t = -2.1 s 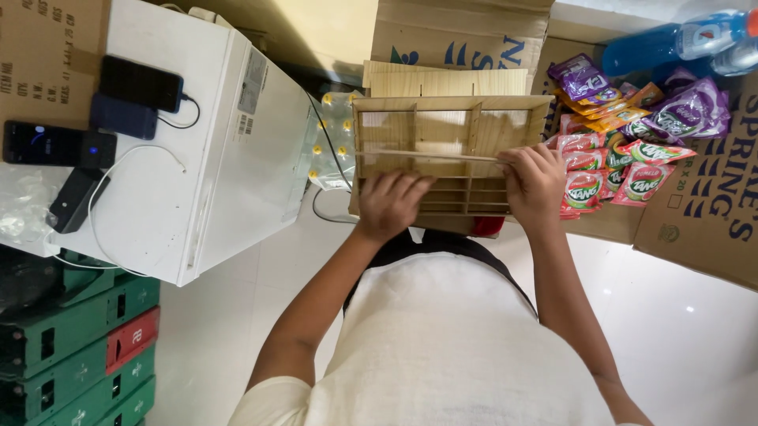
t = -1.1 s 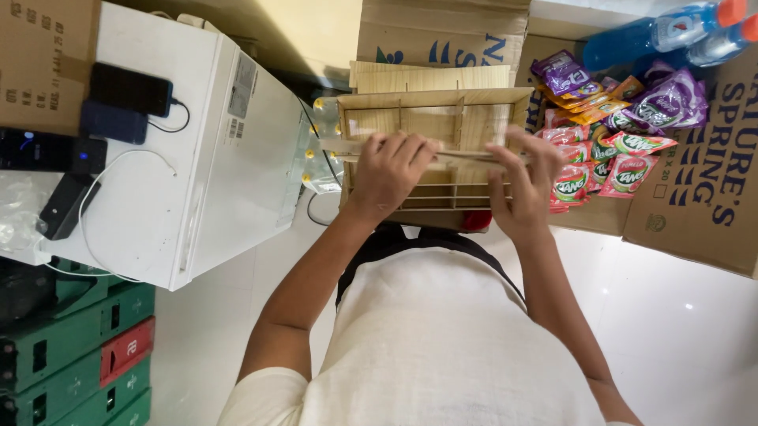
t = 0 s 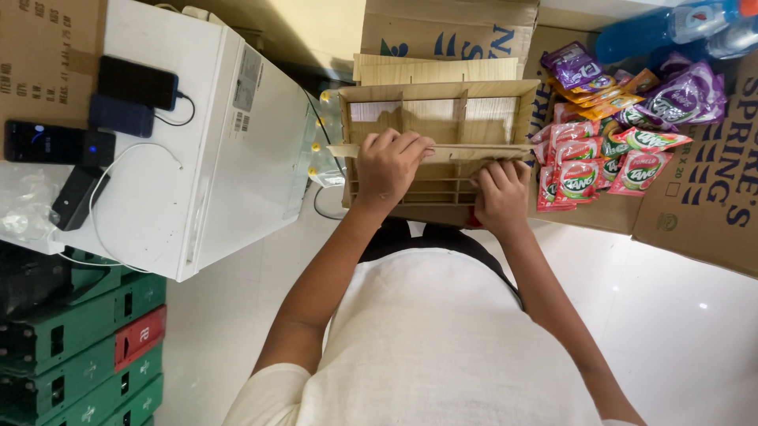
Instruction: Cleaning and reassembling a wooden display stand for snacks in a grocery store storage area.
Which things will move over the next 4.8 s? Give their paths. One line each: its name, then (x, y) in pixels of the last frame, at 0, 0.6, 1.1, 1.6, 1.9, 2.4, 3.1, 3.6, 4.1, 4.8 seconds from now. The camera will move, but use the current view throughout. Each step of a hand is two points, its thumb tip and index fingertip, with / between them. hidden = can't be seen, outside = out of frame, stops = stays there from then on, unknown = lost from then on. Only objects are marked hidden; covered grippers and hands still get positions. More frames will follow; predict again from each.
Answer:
bunch of wooden divider slats: (436, 151) (432, 151) (434, 153) (440, 141) (449, 144) (442, 147) (444, 140) (456, 49) (442, 49) (434, 53)
left hand: (432, 147)/(427, 143) (431, 148)/(426, 146) (425, 154)/(423, 151) (434, 161)/(431, 135) (417, 151)/(423, 136) (420, 148)/(427, 140) (414, 157)/(419, 134) (424, 61)/(425, 31) (428, 48)/(434, 33) (458, 86)/(459, 68)
right hand: (475, 174)/(476, 175) (429, 185)/(424, 179) (435, 176)/(433, 177) (447, 139)/(452, 143) (444, 189)/(437, 181) (432, 194)/(436, 193) (451, 155)/(457, 153) (482, 90)/(504, 72) (495, 68)/(508, 45) (559, 116)/(561, 109)

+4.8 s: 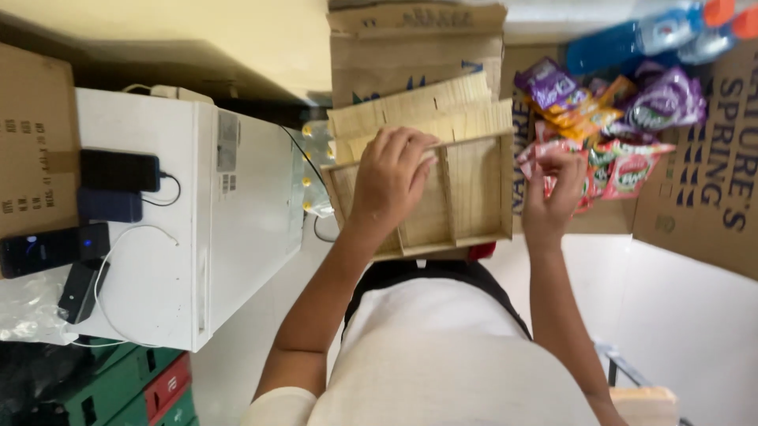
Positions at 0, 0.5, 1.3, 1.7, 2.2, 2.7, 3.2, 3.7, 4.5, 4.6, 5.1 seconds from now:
wooden display stand: (424, 195) (417, 184) (416, 174) (412, 188) (423, 204) stops
red cloth: (481, 251) (481, 251) (469, 268) (554, 290) (535, 269) (448, 202) (460, 210) (371, 296) (338, 407) (329, 422) outside
left hand: (433, 156)/(432, 139) (438, 249)/(437, 249) (441, 243)/(442, 241) (426, 257)/(430, 254) (440, 283)/(424, 230) (419, 219)/(412, 185) (449, 232)/(436, 201) (367, 372)/(334, 342) outside outside outside
right hand: (539, 165)/(539, 161) (519, 242)/(514, 238) (489, 283)/(490, 270) (621, 312)/(646, 304) (625, 296)/(635, 247) (517, 209)/(530, 177) (522, 208)/(550, 192) (413, 267)/(395, 256) (390, 398)/(404, 395) (388, 403)/(392, 400) outside

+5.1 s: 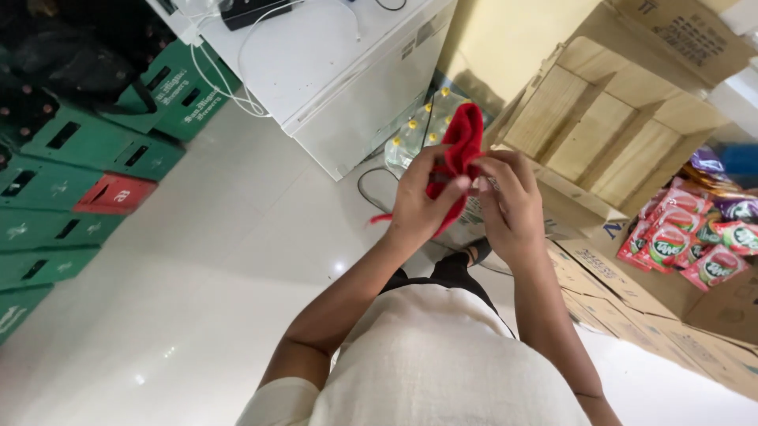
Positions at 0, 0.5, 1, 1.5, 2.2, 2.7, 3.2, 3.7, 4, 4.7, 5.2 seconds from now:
wooden display stand: (604, 136) (604, 136) (604, 136) (604, 136) (614, 124) (600, 121) (601, 120) (598, 117) (595, 120) (590, 126) (588, 128)
red cloth: (456, 160) (530, 209) (631, 182) (757, 144) (634, 162) (635, 166) (630, 168) (610, 179) (646, 138) (617, 157) (599, 179)
left hand: (472, 179)/(459, 151) (528, 207)/(528, 154) (633, 178)/(651, 173) (644, 168)/(648, 153) (677, 138)/(680, 97) (658, 147)/(662, 105) (657, 138)/(665, 104) (655, 135)/(663, 104) (632, 155)/(643, 112) (614, 149)/(634, 123) (619, 177)/(629, 123)
right hand: (480, 177)/(470, 158) (551, 194)/(577, 199) (701, 209)/(719, 170) (723, 170)/outside (604, 189)/(613, 172) (610, 182)/(619, 162) (598, 191)/(622, 168) (594, 193)/(606, 180) (630, 159)/(644, 128) (614, 146)/(613, 165) (590, 185)/(613, 178)

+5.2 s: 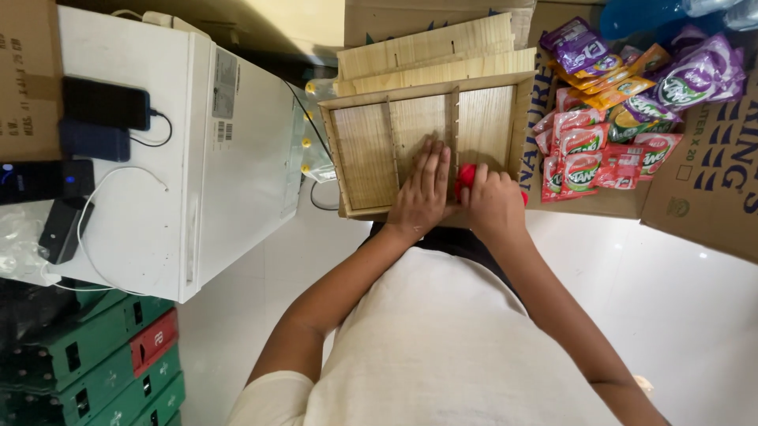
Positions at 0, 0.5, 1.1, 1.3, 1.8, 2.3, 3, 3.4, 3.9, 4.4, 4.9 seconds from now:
wooden display stand: (424, 144) (421, 149) (415, 153) (415, 157) (415, 156) (413, 156) (408, 157) (408, 150) (412, 151) (411, 157) (415, 161)
red cloth: (470, 180) (518, 148) (423, 170) (416, 125) (401, 134) (398, 138) (415, 174) (407, 173) (411, 167) (406, 177) (400, 174)
left hand: (475, 200)/(447, 147) (456, 204)/(450, 166) (399, 194)/(391, 170) (398, 192)/(389, 168) (394, 196)/(385, 162) (390, 205)/(382, 163) (397, 201)/(382, 165) (388, 197)/(383, 159) (389, 194)/(385, 161) (386, 198)/(386, 164) (389, 205)/(385, 167)
right hand: (466, 193)/(484, 170) (535, 114)/(552, 100) (415, 201)/(402, 173) (405, 146)/(389, 119) (402, 147)/(391, 113) (405, 145)/(399, 110) (402, 191)/(411, 159) (414, 183)/(419, 155) (416, 184)/(425, 163) (400, 182)/(413, 162) (395, 176)/(402, 158)

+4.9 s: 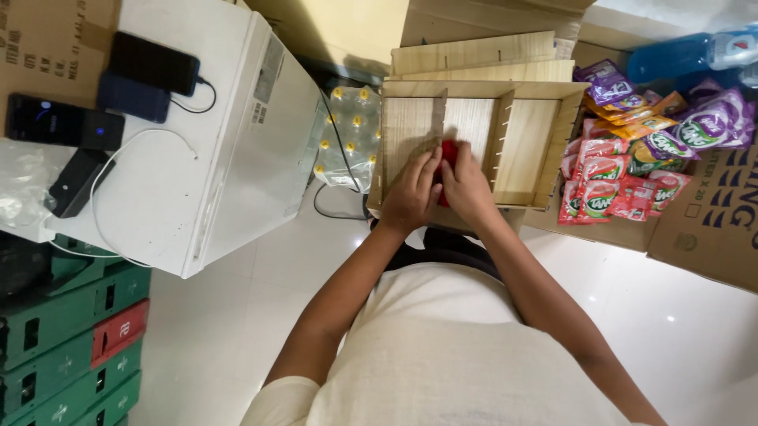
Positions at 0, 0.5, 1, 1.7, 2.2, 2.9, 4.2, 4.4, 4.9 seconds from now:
wooden display stand: (474, 147) (471, 146) (461, 147) (460, 143) (461, 143) (457, 144) (464, 140) (468, 141) (473, 142)
red cloth: (448, 163) (458, 129) (397, 171) (392, 127) (389, 124) (405, 111) (392, 166) (411, 189) (456, 170)
left hand: (441, 187)/(440, 151) (403, 186)/(408, 160) (368, 154)/(376, 135) (364, 153)/(377, 139) (368, 153)/(376, 136) (366, 151)/(371, 132) (371, 151)/(376, 135) (372, 151)/(378, 135) (378, 152)/(378, 138)
right hand: (444, 164)/(452, 149) (448, 137)/(480, 122) (393, 195)/(396, 171) (389, 130)/(391, 105) (389, 137)/(391, 106) (399, 140)/(399, 108) (386, 171)/(400, 146) (409, 188)/(413, 158) (449, 158)/(452, 129)

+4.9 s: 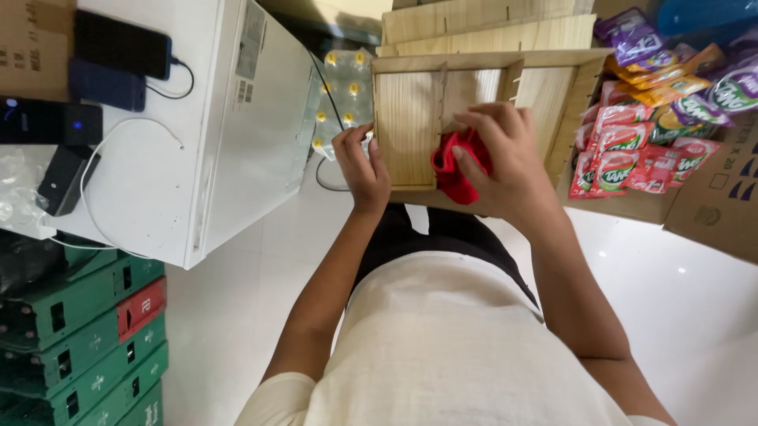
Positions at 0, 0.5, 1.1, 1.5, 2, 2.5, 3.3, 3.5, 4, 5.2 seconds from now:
wooden display stand: (480, 124) (478, 127) (478, 124) (476, 120) (485, 126) (487, 127) (479, 124) (483, 123) (550, 89) (511, 204)
red cloth: (459, 164) (507, 156) (507, 156) (507, 156) (458, 162) (479, 145) (543, 146) (509, 143) (541, 152) (601, 235)
left hand: (374, 141)/(373, 124) (375, 141)/(373, 128) (379, 139)/(376, 129) (376, 140)/(374, 128) (429, 157)/(430, 143) (434, 156)/(437, 145) (399, 125)/(370, 96) (384, 128)/(377, 100) (397, 120)/(382, 74) (434, 213)/(430, 197)
right hand: (452, 153)/(454, 119) outside (464, 398)/(403, 285) (563, 311)/(513, 251) (435, 185)/(465, 147) (497, 147)/(497, 120) (526, 149)/(567, 119) (501, 146)/(522, 118) (534, 142)/(565, 130) (536, 209)/(649, 227)

